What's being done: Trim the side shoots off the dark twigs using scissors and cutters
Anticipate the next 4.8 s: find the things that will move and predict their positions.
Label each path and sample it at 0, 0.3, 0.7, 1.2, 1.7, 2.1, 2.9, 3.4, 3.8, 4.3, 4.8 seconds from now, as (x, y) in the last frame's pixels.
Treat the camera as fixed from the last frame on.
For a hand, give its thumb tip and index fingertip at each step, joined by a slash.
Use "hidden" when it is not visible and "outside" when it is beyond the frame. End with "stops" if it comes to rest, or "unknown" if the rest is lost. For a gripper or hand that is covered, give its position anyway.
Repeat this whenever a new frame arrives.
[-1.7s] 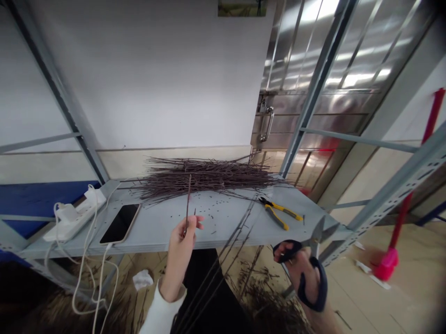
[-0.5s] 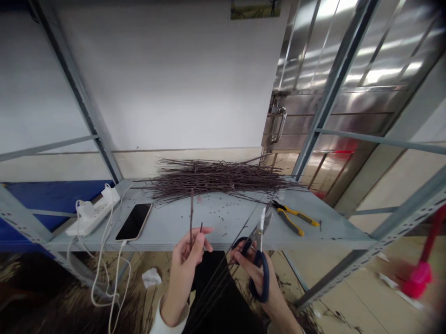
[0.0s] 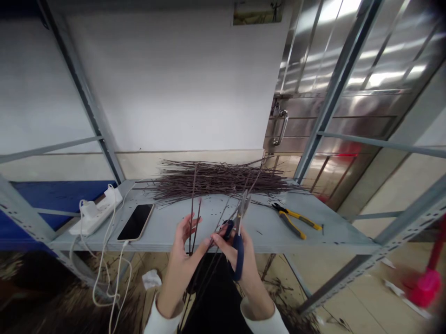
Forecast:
dark blue-handled scissors: (236, 236) (228, 234) (225, 240) (255, 238) hidden hidden hidden hidden hidden hidden hidden
small bunch of dark twigs: (191, 237) (198, 233) (202, 233) (200, 234) (199, 240) (201, 247) (198, 255) (217, 259) (220, 258) (226, 254) (229, 270)
left hand: (204, 237)/(191, 216) (215, 235)/(214, 228) (218, 231)/(214, 231) (216, 226)/(210, 231) (217, 240)/(206, 247) (221, 251)/(208, 256) (219, 262)/(206, 265) (231, 264)/(233, 259) (234, 256)/(238, 252) (241, 254)/(242, 247) (236, 260)/(244, 245)
right hand: (213, 234)/(223, 233) (204, 240)/(218, 232) (205, 238)/(215, 234) (239, 246)/(241, 238) (257, 246)/(259, 233) (259, 244)/(269, 239) (257, 251)/(276, 248) (271, 256)/(287, 252) (263, 259)/(284, 246) (272, 263)/(290, 256) (275, 250)/(308, 252)

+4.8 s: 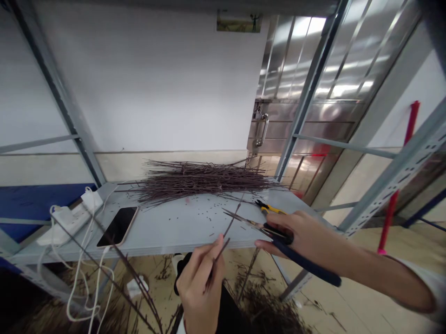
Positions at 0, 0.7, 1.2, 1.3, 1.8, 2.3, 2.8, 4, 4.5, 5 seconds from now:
dark blue-handled scissors: hidden (282, 243) (275, 248) (272, 249) (271, 248) (255, 219) (241, 213) stops
yellow-handled cutters: (270, 210) (270, 210) (270, 210) (270, 210) (270, 210) (270, 210) (270, 210) (262, 228) hidden hidden
small bunch of dark twigs: (213, 264) (213, 251) (209, 253) (209, 253) (195, 251) (192, 252) (187, 254) (196, 253) (194, 256) (193, 257)
left hand: (219, 255)/(226, 240) (231, 248)/(233, 242) (227, 254)/(228, 252) (228, 255)/(228, 252) (210, 243)/(212, 240) (208, 247)/(209, 247) (203, 248)/(206, 247) (210, 244)/(213, 239) (210, 252)/(214, 249) (210, 252)/(214, 248)
right hand: (254, 242)/(282, 241) (258, 247)/(277, 243) (261, 257)/(280, 247) (261, 257)/(277, 247) (273, 266)/(277, 252) (257, 221)/(260, 220) (268, 219)/(273, 213) (270, 256)/(261, 233) (265, 260)/(257, 239) (267, 264)/(258, 242)

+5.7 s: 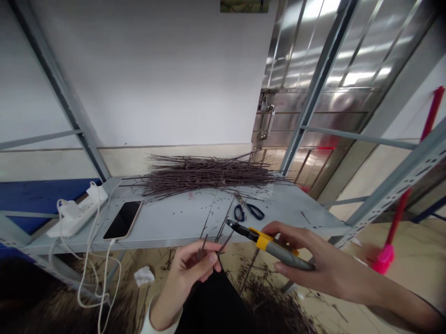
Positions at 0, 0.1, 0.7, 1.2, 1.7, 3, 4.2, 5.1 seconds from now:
yellow-handled cutters: (266, 242) (265, 242) (269, 242) (270, 245) (269, 243) (270, 270) (270, 244) (273, 258)
small bunch of dark twigs: (202, 254) (202, 254) (204, 255) (205, 255) (208, 257) (206, 241) (210, 246) (211, 247)
left hand: (219, 252)/(224, 248) (219, 253)/(224, 249) (220, 254)/(226, 249) (220, 253)/(226, 249) (223, 254)/(228, 250) (224, 239)/(229, 245) (229, 242)/(231, 240) (228, 240)/(231, 242)
right hand: (273, 260)/(263, 239) (272, 260)/(263, 240) (276, 260)/(265, 235) (277, 262)/(265, 237) (275, 257)/(262, 233) (292, 313)/(263, 297) (277, 262)/(267, 236) (276, 295)/(259, 275)

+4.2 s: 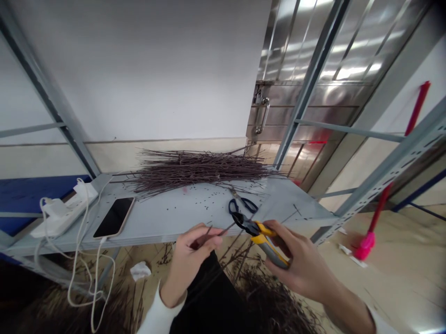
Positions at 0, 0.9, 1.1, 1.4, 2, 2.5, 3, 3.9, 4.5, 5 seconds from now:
yellow-handled cutters: (262, 238) (262, 253) (256, 238) (281, 220) (301, 195) (262, 200) stops
small bunch of dark twigs: (202, 241) (203, 242) (202, 244) (198, 245) (190, 236) (183, 218) (183, 213) (176, 218) (181, 222) (180, 229)
left hand: (221, 237)/(223, 235) (220, 235)/(224, 237) (216, 235)/(219, 241) (212, 235)/(213, 239) (203, 225)/(204, 226) (193, 210)/(192, 210) (190, 204)/(190, 206) (199, 213)/(188, 191) (204, 222)/(197, 225) (204, 228)/(195, 233)
right hand: (269, 254)/(260, 229) (267, 286)/(251, 268) (259, 255)/(256, 234) (271, 233)/(280, 222) (290, 198)/(294, 197) (258, 201)/(263, 198) (211, 270)/(213, 250) (192, 227)/(182, 242) (207, 257)/(199, 239) (233, 204)/(236, 204)

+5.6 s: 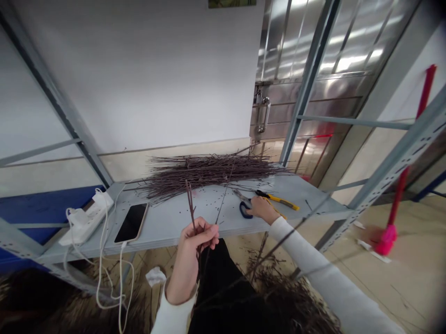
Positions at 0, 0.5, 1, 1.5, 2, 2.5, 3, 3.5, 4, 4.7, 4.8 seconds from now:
dark blue-handled scissors: (245, 204) (245, 208) (251, 231) (250, 233) (251, 230) (243, 236) (249, 239) (241, 240) (232, 231) (248, 241) (249, 240)
small bunch of dark twigs: (194, 230) (190, 229) (200, 225) (207, 227) (210, 228) (206, 229) (208, 234) (207, 238) (205, 229) (212, 237) (212, 236)
left hand: (218, 226)/(208, 235) (213, 225)/(203, 237) (221, 222)/(209, 233) (226, 226)/(214, 239) (225, 224)/(218, 238) (220, 225)/(210, 239) (222, 230)/(217, 241) (223, 233)/(219, 243) (219, 224)/(216, 236) (224, 233)/(223, 240) (225, 231)/(223, 238)
right hand: (246, 208)/(250, 203) (239, 213)/(245, 208) (248, 243)/(239, 236) (243, 245)/(250, 236) (251, 228)/(249, 219) (235, 242)/(241, 236) (244, 242)/(253, 238) (235, 245)/(240, 239) (227, 234)/(235, 232) (235, 244)/(242, 242) (236, 243)/(246, 242)

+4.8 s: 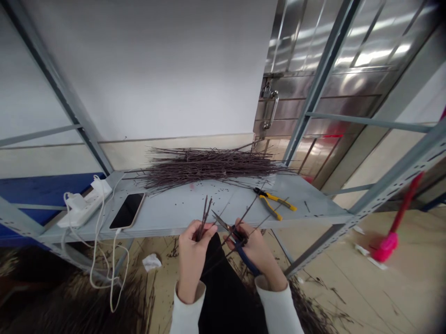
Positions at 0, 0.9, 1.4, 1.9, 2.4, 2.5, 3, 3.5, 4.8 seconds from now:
dark blue-handled scissors: (235, 238) (232, 212) (231, 204) stops
yellow-handled cutters: (272, 201) (272, 201) (272, 201) (271, 200) (275, 214) (275, 217) (225, 234) (227, 242) (211, 231)
small bunch of dark twigs: (201, 230) (188, 232) (190, 232) (189, 231) (188, 232) (191, 231) (192, 231) (190, 233) (184, 232)
left hand: (215, 226)/(212, 232) (202, 225)/(199, 226) (204, 225)/(201, 227) (203, 223)/(200, 226) (204, 225)/(202, 231) (207, 226)/(205, 230) (209, 229)/(208, 234) (210, 236)/(208, 242) (202, 230)/(199, 237)

